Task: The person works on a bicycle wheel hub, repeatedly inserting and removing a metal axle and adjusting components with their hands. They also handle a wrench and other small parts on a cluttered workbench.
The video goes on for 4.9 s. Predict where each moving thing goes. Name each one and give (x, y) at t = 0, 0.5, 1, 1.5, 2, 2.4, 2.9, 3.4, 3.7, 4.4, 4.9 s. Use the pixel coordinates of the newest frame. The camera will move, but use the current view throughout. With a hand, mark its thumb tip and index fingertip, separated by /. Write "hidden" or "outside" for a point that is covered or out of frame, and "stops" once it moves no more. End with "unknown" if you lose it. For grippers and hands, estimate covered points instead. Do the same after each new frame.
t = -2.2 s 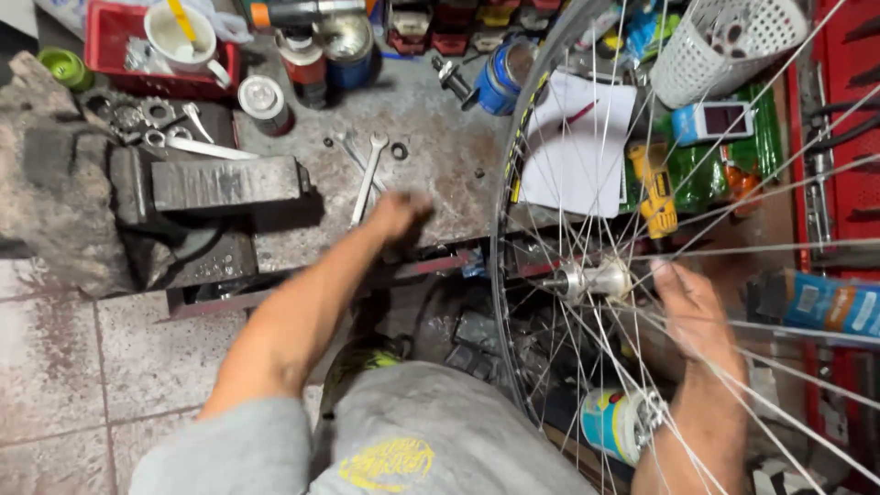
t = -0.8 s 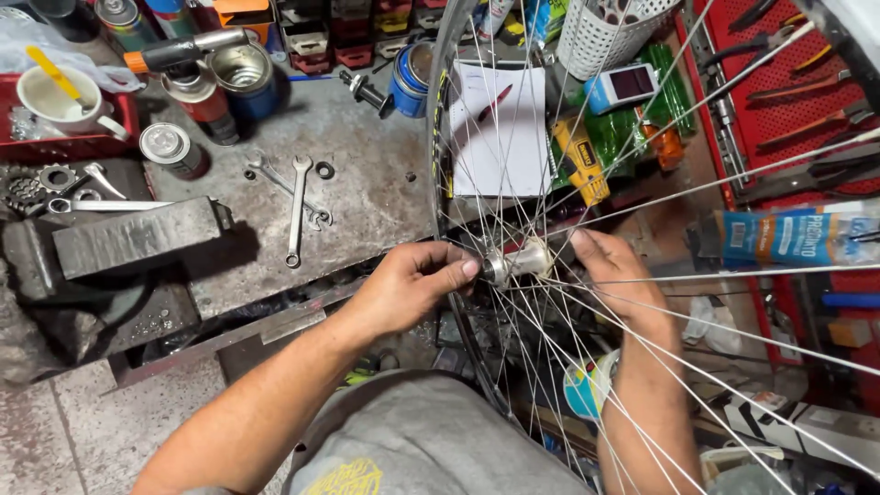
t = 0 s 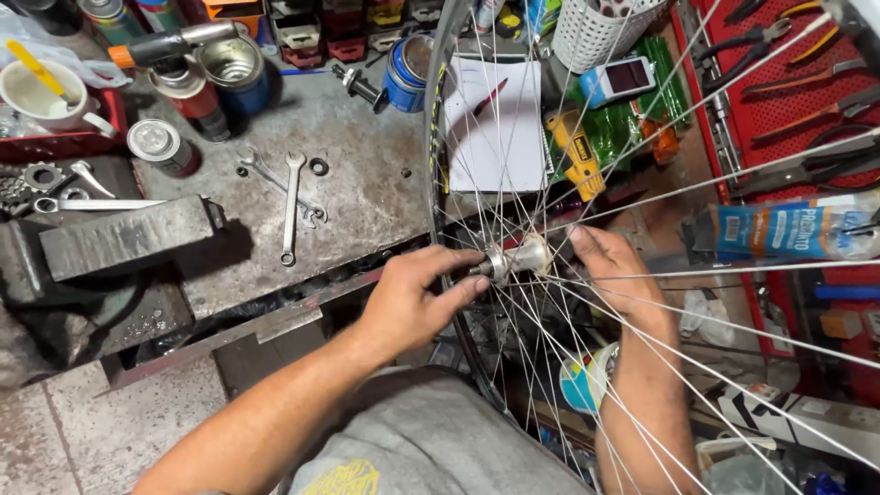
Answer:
left hand: (484, 281)/(487, 258) (357, 334)/(356, 322) (418, 302)/(420, 288) (459, 287)/(460, 274) (466, 287)/(456, 278) (472, 286)/(458, 273) (477, 287)/(464, 272) (478, 285)/(447, 276) (473, 287)/(443, 280) (463, 292)/(453, 271) (452, 280)/(459, 267)
right hand: (576, 229)/(559, 244) (568, 231)/(561, 264) (580, 252)/(569, 243) (576, 261)/(571, 252) (572, 260)/(568, 250) (568, 261)/(567, 244) (564, 258)/(561, 246) (565, 256)/(563, 241) (566, 245)/(552, 247) (556, 227)/(552, 258) (562, 229)/(557, 261)

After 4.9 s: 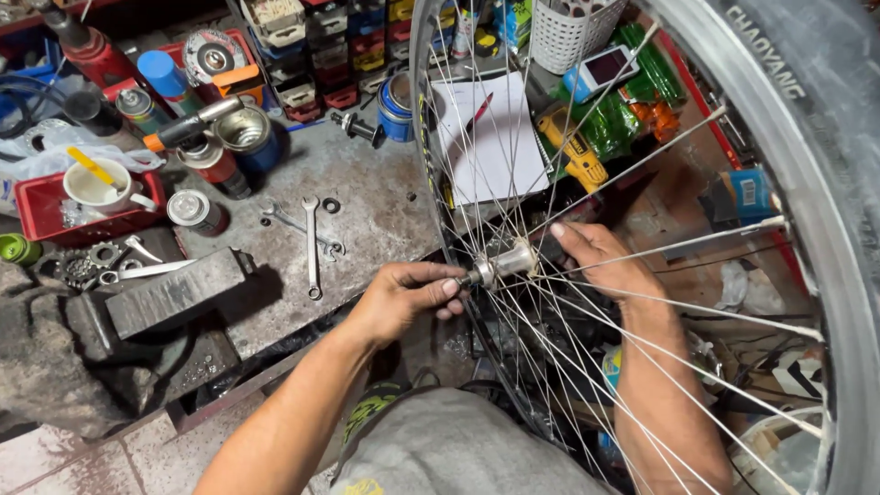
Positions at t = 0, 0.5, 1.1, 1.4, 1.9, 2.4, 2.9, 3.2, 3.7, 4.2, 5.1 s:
left hand: (455, 287)/(462, 275) (462, 288)/(464, 275) (469, 312)/(477, 294) (469, 285)/(473, 279) (468, 290)/(472, 273) (474, 302)/(485, 289) (456, 273)/(459, 259) (462, 296)/(477, 287) (471, 288)/(472, 272) (481, 291)/(476, 269) (473, 290)/(477, 273)
right hand: (556, 223)/(558, 254) (557, 223)/(556, 255) (564, 228)/(550, 236) (566, 224)/(551, 240) (559, 220)/(561, 250) (557, 221)/(560, 253) (561, 220)/(563, 253) (556, 220)/(559, 255) (555, 221)/(558, 254) (557, 222)/(560, 254) (575, 240)/(557, 238)

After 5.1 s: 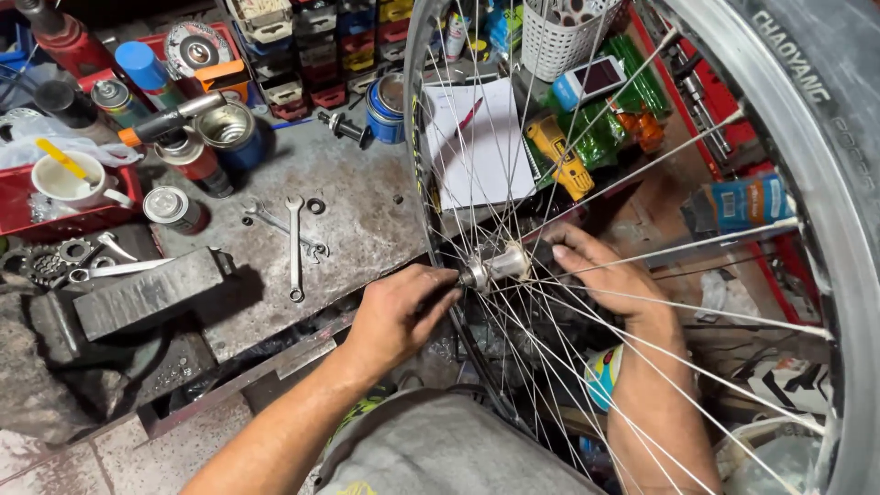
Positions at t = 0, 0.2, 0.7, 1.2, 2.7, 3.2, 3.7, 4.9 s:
spoked bicycle wheel with silver hub: (502, 265) (504, 265) (499, 265) (501, 268) (518, 277) (514, 279) (509, 282) (500, 274)
left hand: (455, 296)/(460, 279) (457, 292)/(458, 276) (456, 281)/(452, 291) (464, 295)/(455, 291) (350, 247)/(346, 221) (371, 289)/(371, 278) (391, 288)/(386, 272) (448, 286)/(453, 296)
right hand: (559, 248)/(542, 245) (560, 248)/(545, 246) (543, 229)/(545, 261) (550, 235)/(544, 262) (569, 243)/(552, 267) (570, 249)/(546, 262) (567, 256)/(548, 260) (558, 247)/(543, 255)

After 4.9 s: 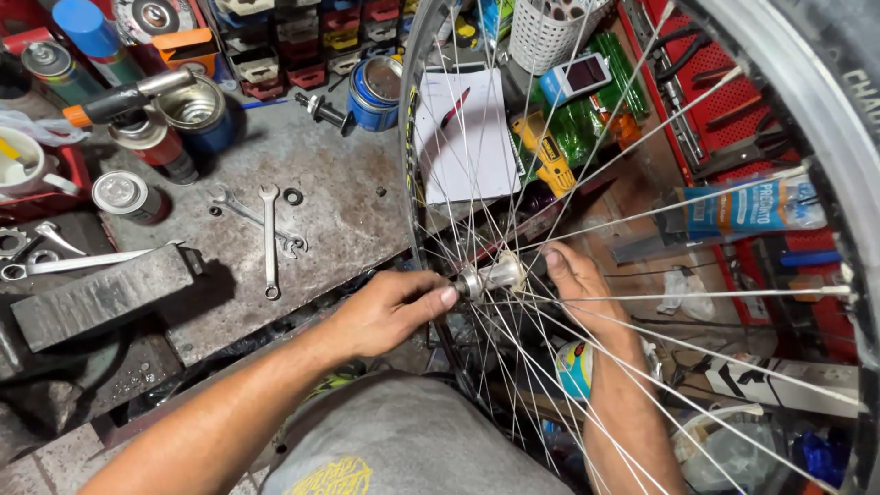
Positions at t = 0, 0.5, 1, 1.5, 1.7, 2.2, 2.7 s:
left hand: (450, 292)/(451, 301) (449, 298)/(445, 280) (445, 295)/(445, 274) (451, 299)/(451, 276) (450, 298)/(450, 275) (454, 299)/(446, 283) (453, 298)/(451, 278)
right hand: (552, 250)/(535, 256) (549, 243)/(531, 251) (559, 245)/(541, 242) (549, 249)/(536, 250) (547, 258)/(539, 251) (540, 266)/(541, 246) (538, 267)/(537, 250)

